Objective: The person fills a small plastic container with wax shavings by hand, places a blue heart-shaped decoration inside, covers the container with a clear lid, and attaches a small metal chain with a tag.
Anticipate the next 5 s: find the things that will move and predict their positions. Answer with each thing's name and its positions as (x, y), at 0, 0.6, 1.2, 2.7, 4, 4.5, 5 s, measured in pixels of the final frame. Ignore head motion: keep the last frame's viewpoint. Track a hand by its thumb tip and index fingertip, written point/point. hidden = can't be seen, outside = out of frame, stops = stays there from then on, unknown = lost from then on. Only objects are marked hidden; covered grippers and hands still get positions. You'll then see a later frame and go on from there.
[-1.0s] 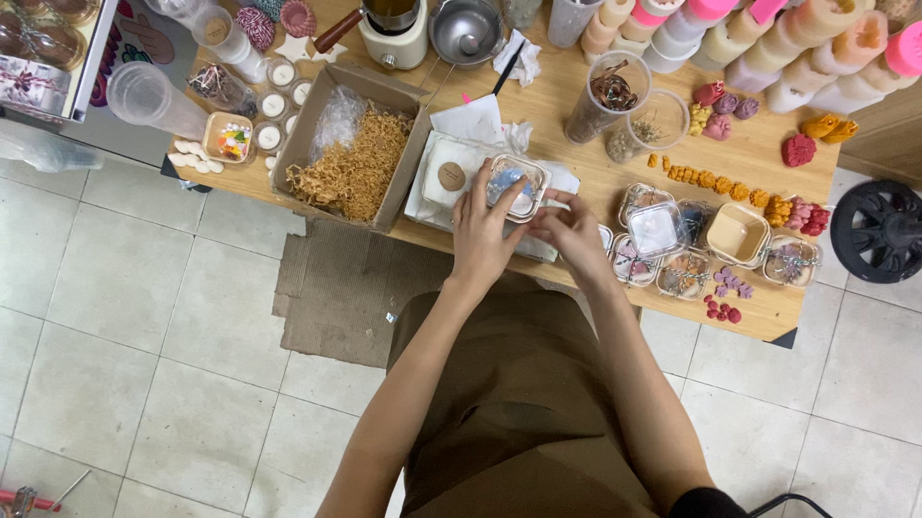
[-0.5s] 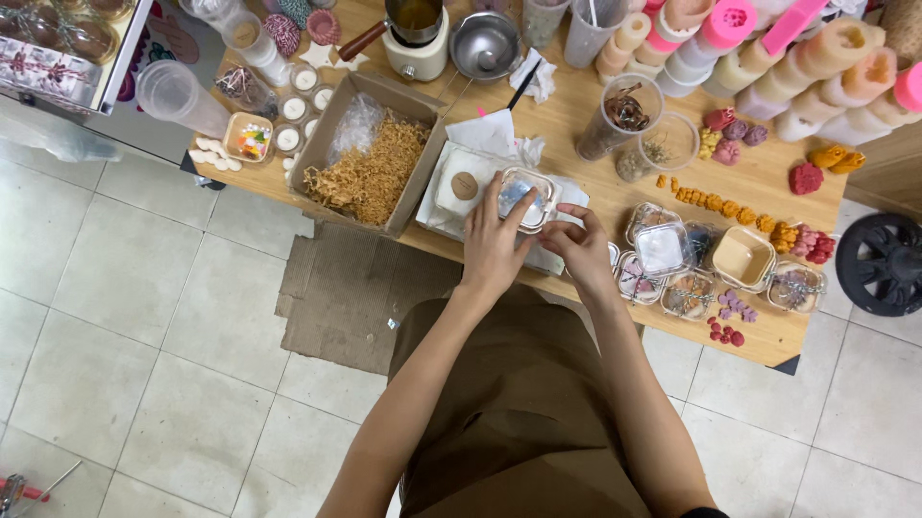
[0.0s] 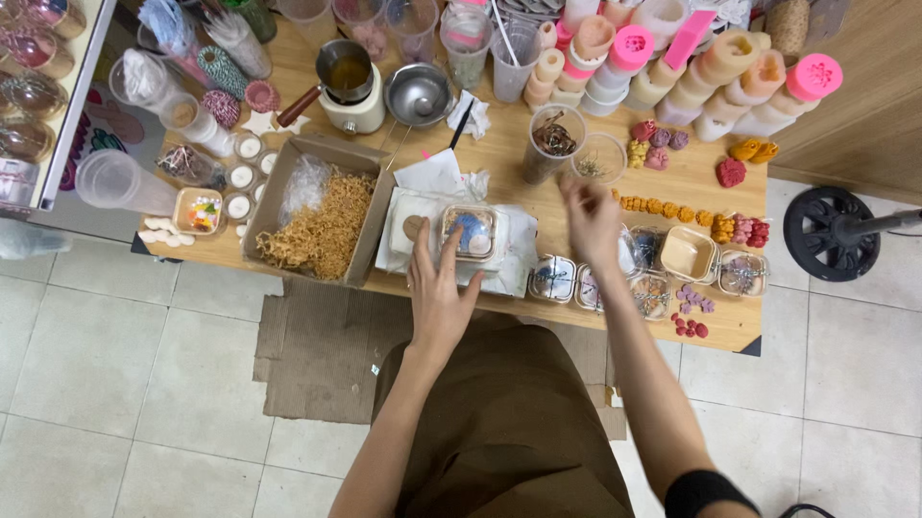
thin green-and-white twine: hidden (567, 133) (653, 123) (668, 146) (598, 234) (579, 276) (588, 273)
left hand: (483, 274)/(459, 226) (511, 230)/(492, 193) (566, 126)/(570, 114) (593, 151)/(594, 115) (525, 253)/(541, 258) (556, 277)/(585, 280) (554, 277)/(574, 281)
right hand: (566, 190)/(563, 184) (577, 117)/(578, 118) (793, 65)/(783, 77) (693, 117)/(682, 128) (685, 224)/(669, 218) (620, 271)/(595, 255) (641, 253)/(619, 242)

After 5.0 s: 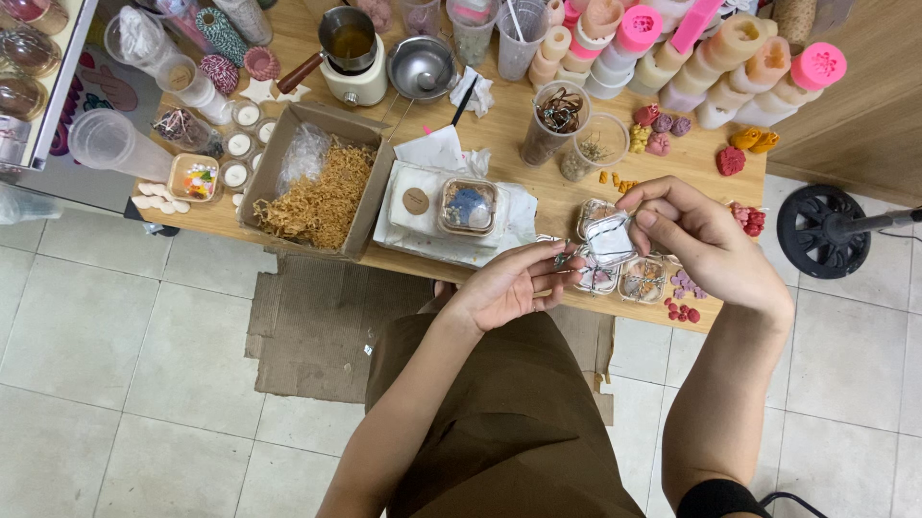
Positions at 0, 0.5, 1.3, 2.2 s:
thin green-and-white twine: (588, 240) (591, 239) (532, 287) (478, 271)
left hand: (554, 245)/(573, 251) (556, 251)/(566, 259) (461, 318)/(468, 324) (458, 298)/(464, 300)
right hand: (642, 218)/(620, 208) (645, 210)/(626, 202) (655, 249)/(663, 241) (488, 253)/(485, 248)

